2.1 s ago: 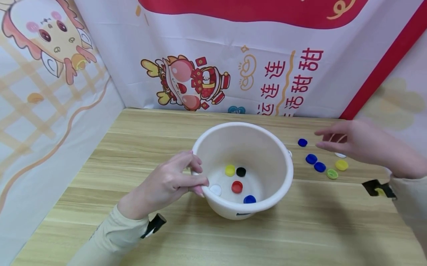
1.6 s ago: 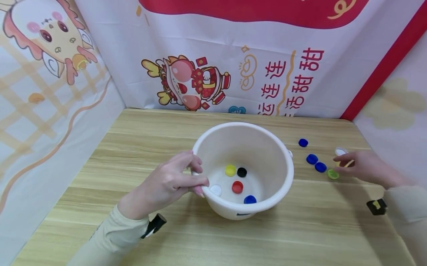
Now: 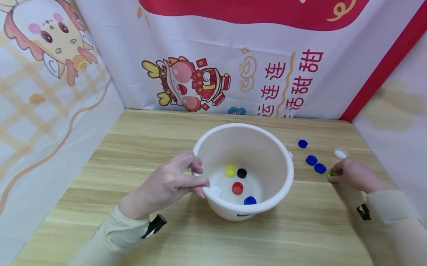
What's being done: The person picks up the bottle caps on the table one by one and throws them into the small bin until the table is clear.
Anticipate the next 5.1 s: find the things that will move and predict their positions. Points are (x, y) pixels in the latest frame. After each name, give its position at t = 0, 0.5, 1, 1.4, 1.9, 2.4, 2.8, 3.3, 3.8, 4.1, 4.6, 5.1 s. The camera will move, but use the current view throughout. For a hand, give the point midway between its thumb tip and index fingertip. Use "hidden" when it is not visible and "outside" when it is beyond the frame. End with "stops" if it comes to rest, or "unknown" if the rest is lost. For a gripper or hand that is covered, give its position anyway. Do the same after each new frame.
green bottle cap: (332, 174) (332, 175) (336, 148) (313, 138) (291, 136) (279, 138) (276, 139) (255, 192) stops
right hand: (325, 178) (327, 178) (327, 151) (304, 143) (281, 140) (269, 144) (267, 145) (265, 146) (287, 139) (306, 139) (319, 158) (313, 168)

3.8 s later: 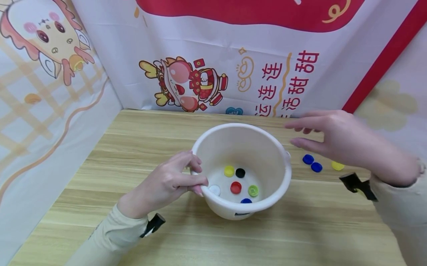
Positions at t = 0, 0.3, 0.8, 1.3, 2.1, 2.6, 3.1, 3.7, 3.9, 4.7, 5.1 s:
blue bottle cap: (316, 167) (316, 167) (316, 167) (316, 165) (316, 166) (318, 167) (321, 139) (289, 125) (282, 127) (271, 129) (270, 130)
right hand: (284, 138) (303, 139) (316, 157) (310, 167) (310, 168) (312, 168) (311, 141) (280, 130) (272, 132) (261, 135) (260, 135)

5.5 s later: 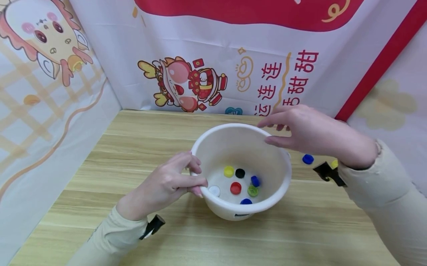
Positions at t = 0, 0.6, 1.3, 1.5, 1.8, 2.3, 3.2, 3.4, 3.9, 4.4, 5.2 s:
blue bottle cap: (308, 159) (308, 159) (308, 159) (309, 158) (308, 158) (308, 159) (309, 159) (309, 159) (305, 138) (281, 126) (235, 124)
right hand: (258, 138) (290, 132) (302, 155) (300, 158) (299, 160) (299, 160) (300, 160) (300, 158) (294, 137) (270, 125) (228, 126)

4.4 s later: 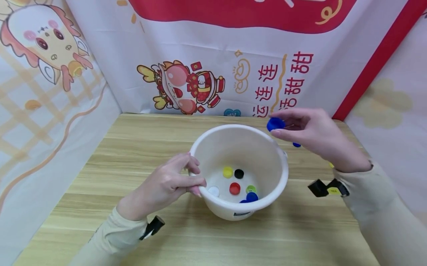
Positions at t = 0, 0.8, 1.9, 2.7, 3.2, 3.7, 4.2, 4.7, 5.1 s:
blue bottle cap: (276, 125) (232, 124) (229, 125) (228, 181) stops
right hand: (266, 125) (225, 126) (220, 127) (276, 115) (334, 146) (331, 160) (329, 162) (328, 162) (326, 159)

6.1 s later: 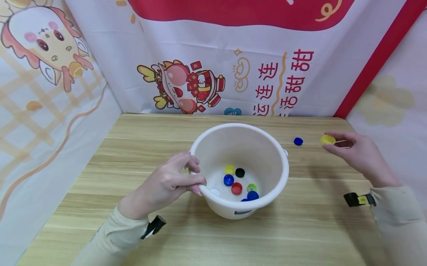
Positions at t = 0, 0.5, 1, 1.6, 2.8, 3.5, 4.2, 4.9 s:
yellow bottle cap: (328, 140) (320, 137) (311, 136) (295, 137) (264, 137) (261, 137) (240, 178) (240, 178)
right hand: (320, 141) (312, 137) (302, 136) (288, 138) (257, 138) (254, 139) (254, 138) (294, 124)

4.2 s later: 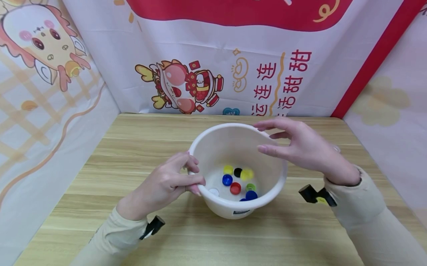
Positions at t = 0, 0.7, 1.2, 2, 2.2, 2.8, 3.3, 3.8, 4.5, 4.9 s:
white bottle cap: hidden (332, 151) (332, 151) (332, 148) (332, 149) (334, 152) (326, 149) (316, 145) (309, 141) (304, 138)
right hand: (253, 138) (292, 124) (324, 135) (327, 148) (326, 148) (327, 152) (319, 148) (309, 142) (302, 139) (296, 138)

